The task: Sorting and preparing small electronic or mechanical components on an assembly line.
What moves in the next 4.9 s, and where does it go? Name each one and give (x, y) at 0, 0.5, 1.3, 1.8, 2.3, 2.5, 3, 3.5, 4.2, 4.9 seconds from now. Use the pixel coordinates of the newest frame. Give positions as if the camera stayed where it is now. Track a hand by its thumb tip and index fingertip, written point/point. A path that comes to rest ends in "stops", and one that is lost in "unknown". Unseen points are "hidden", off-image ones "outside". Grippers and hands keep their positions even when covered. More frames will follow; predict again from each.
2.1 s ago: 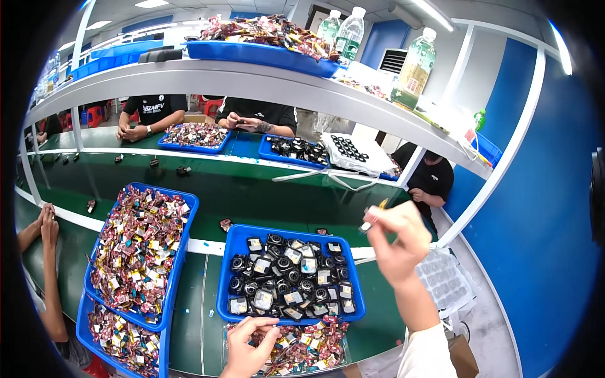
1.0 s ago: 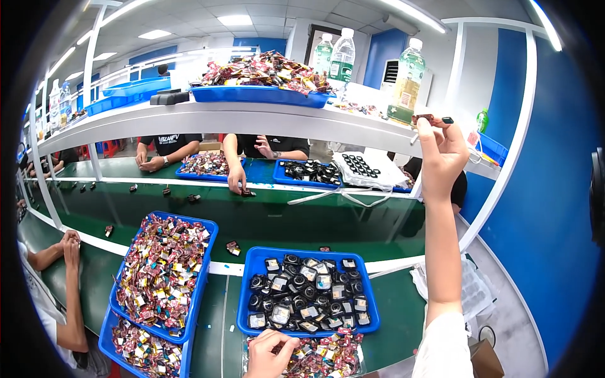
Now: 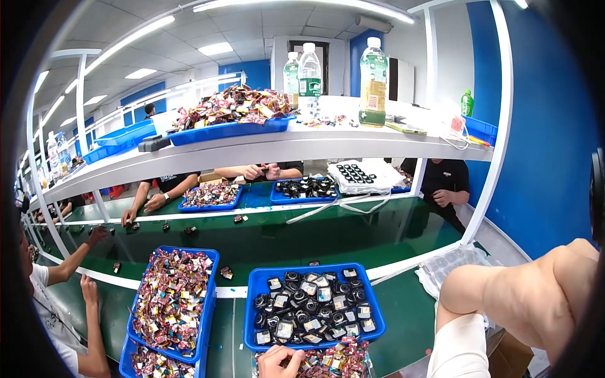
red circuit board with battery: hidden hidden (363, 291) (412, 215) hidden hidden hidden hidden hidden hidden
left hand: (300, 352)/(297, 355) (301, 350)/(300, 353) (283, 348)/(289, 351) (282, 353)/(291, 356) (286, 354)/(294, 356) (287, 350)/(289, 346) (287, 349)/(288, 344) (285, 347)/(287, 342) (308, 352)/(304, 343) (312, 358)/(306, 348)
right hand: (563, 321)/(563, 323) (552, 323)/(546, 322) (359, 296)/(359, 294) (395, 202)/(400, 195) (357, 138)/(363, 129) (344, 237)/(344, 232) (322, 332)/(314, 316) (320, 364)/(320, 359) (322, 340)/(320, 338) (321, 348)/(315, 343)

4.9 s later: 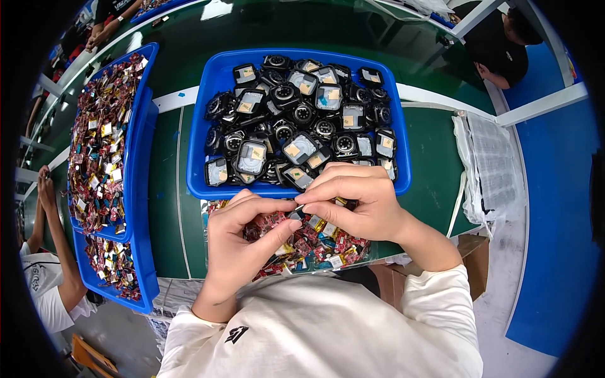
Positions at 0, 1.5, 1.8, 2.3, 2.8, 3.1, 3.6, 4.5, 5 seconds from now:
red circuit board with battery: (298, 210) (265, 220) (266, 221) (269, 224) (275, 215) (279, 215) (305, 207) (301, 214) (269, 155)
black smartwatch case: (299, 177) (296, 176) (324, 195) (308, 194) (302, 198) (303, 194) (320, 190) (308, 204) (304, 147)
left hand: (293, 223)/(284, 202) (273, 223)/(269, 217) (274, 223)/(268, 217) (289, 215)/(284, 217) (286, 203)/(284, 205) (292, 206)/(287, 203) (294, 215)/(288, 207) (293, 215)/(286, 212) (274, 204)/(260, 204)
right hand: (310, 207)/(302, 199) (310, 196)/(314, 182) (316, 205)/(324, 192) (310, 195)/(303, 174) (303, 206)/(290, 181) (306, 198)/(296, 181) (315, 190)/(316, 177) (308, 209)/(315, 197) (302, 143)/(290, 122)

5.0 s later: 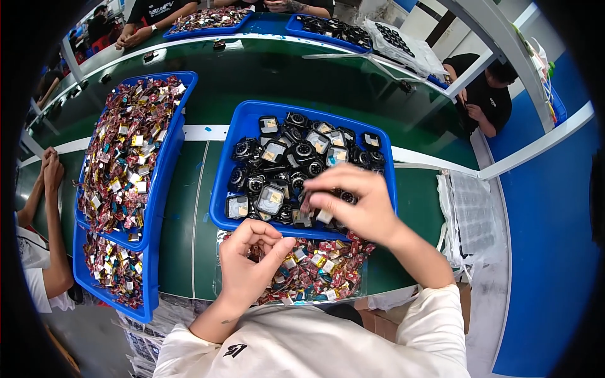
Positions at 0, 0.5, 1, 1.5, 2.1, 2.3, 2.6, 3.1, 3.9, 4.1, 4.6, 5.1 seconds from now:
red circuit board with battery: (307, 200) (340, 105) (333, 115) stops
black smartwatch case: (326, 198) (350, 108) (334, 120) stops
red circuit board with battery: hidden hidden hidden hidden (314, 242) (316, 233) (305, 251) (304, 262) (296, 249) (309, 259) (315, 267) (271, 253)
left hand: (286, 240)/(276, 239) (269, 225)/(274, 232) (263, 233)/(268, 242) (262, 231)/(269, 239) (294, 256)/(287, 239) (283, 253)/(279, 233) (301, 265)/(303, 247) (299, 271)/(293, 265) (304, 265)/(290, 245) (303, 263)/(301, 253) (309, 270)/(309, 264) (283, 255)/(279, 252)
right hand: (317, 193)/(310, 175) (346, 97)/(348, 97) (314, 244)/(306, 232) (300, 279)/(294, 270) (318, 241)/(322, 240) (325, 240)/(328, 235) (312, 253)/(316, 245) (313, 262)/(316, 255) (316, 258)/(316, 247) (315, 262)/(316, 249) (324, 272)/(327, 269) (321, 266)/(318, 258)

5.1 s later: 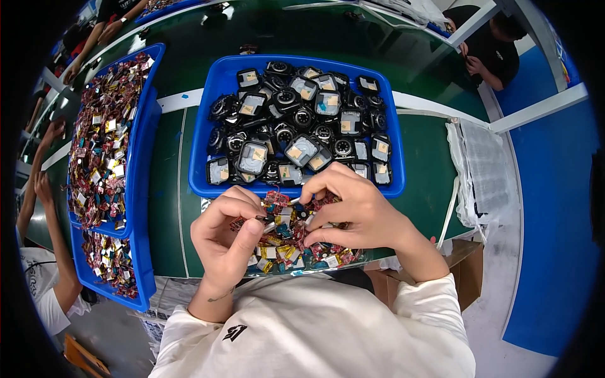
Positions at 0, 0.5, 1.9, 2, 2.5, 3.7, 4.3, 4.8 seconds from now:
red circuit board with battery: (251, 221) (224, 235) (318, 193) (323, 196) (338, 203) (339, 54) (327, 54) (327, 54)
black smartwatch case: (301, 149) (310, 149) (335, 186) (337, 187) (336, 198) (349, 57) (330, 57) hidden
red circuit board with battery: hidden hidden hidden hidden hidden hidden (275, 200) (299, 213)
left hand: (265, 222)/(261, 220) (271, 214)/(271, 214) (295, 209)/(287, 189) (296, 213)/(293, 207) (304, 212)/(306, 214) (242, 192)/(247, 183) (234, 198)/(254, 203) (287, 221)/(290, 204)
right hand: (315, 231)/(310, 222) (328, 150)/(302, 133) (331, 187)/(339, 174) (329, 192)/(340, 178) (323, 207)/(340, 196) (342, 49)/(346, 42) (296, 209)/(295, 192) (310, 214)/(308, 205)

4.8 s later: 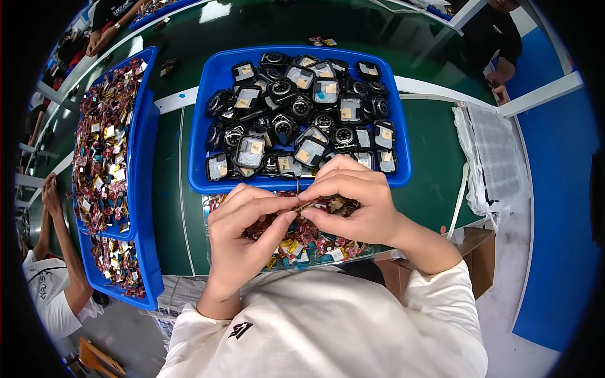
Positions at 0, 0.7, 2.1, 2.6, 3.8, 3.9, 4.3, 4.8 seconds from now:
black smartwatch case: (310, 152) (310, 152) (310, 152) (310, 152) (312, 191) (313, 192) (317, 187) (334, 190)
red circuit board with battery: (301, 206) (305, 212) (312, 228) (284, 227) (276, 205) (278, 204) (293, 206) (319, 203)
left hand: (288, 215)/(291, 197) (295, 220)/(289, 211) (310, 235)/(306, 225) (291, 236)/(285, 230) (301, 197)/(301, 194) (302, 196)/(301, 193) (311, 203)/(308, 195) (309, 220)/(303, 211)
right hand: (312, 207)/(309, 197) (313, 213)/(314, 200) (330, 236)/(332, 229) (322, 223)/(319, 212) (316, 197)/(312, 172) (317, 197)/(312, 174) (324, 191)/(323, 177) (330, 191)/(339, 175)

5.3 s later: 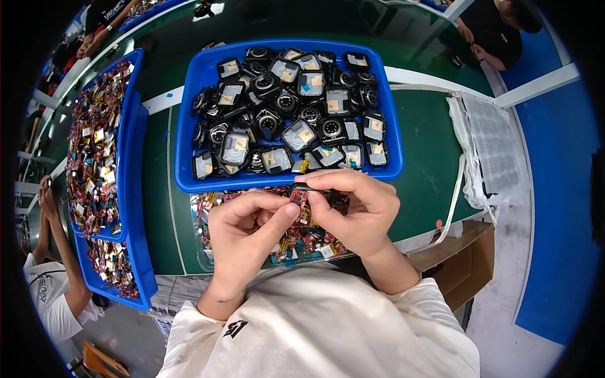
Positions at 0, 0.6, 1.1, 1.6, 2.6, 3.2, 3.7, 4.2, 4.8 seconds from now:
black smartwatch case: (314, 191) (316, 128) (353, 39) (274, 37) stops
red circuit board with battery: (299, 198) (295, 132) (344, 36) (273, 33) stops
red circuit board with battery: hidden hidden hidden (308, 190) (306, 228) (281, 213) (289, 219) (299, 223) (258, 224)
left hand: (292, 208)/(291, 202) (280, 218)/(265, 214) (268, 220)/(275, 214) (258, 218)/(269, 240) (306, 229)/(300, 171) (281, 215)/(264, 203) (296, 222)/(289, 216) (302, 225)/(298, 219) (277, 219)/(270, 220)
right hand: (308, 193)/(311, 179) (314, 118)/(308, 105) (344, 29)/(348, 33) (329, 190)/(330, 164) (315, 228)/(315, 219) (305, 218)/(299, 201) (313, 213)/(313, 206) (308, 217)/(311, 218) (345, 169)/(329, 156)

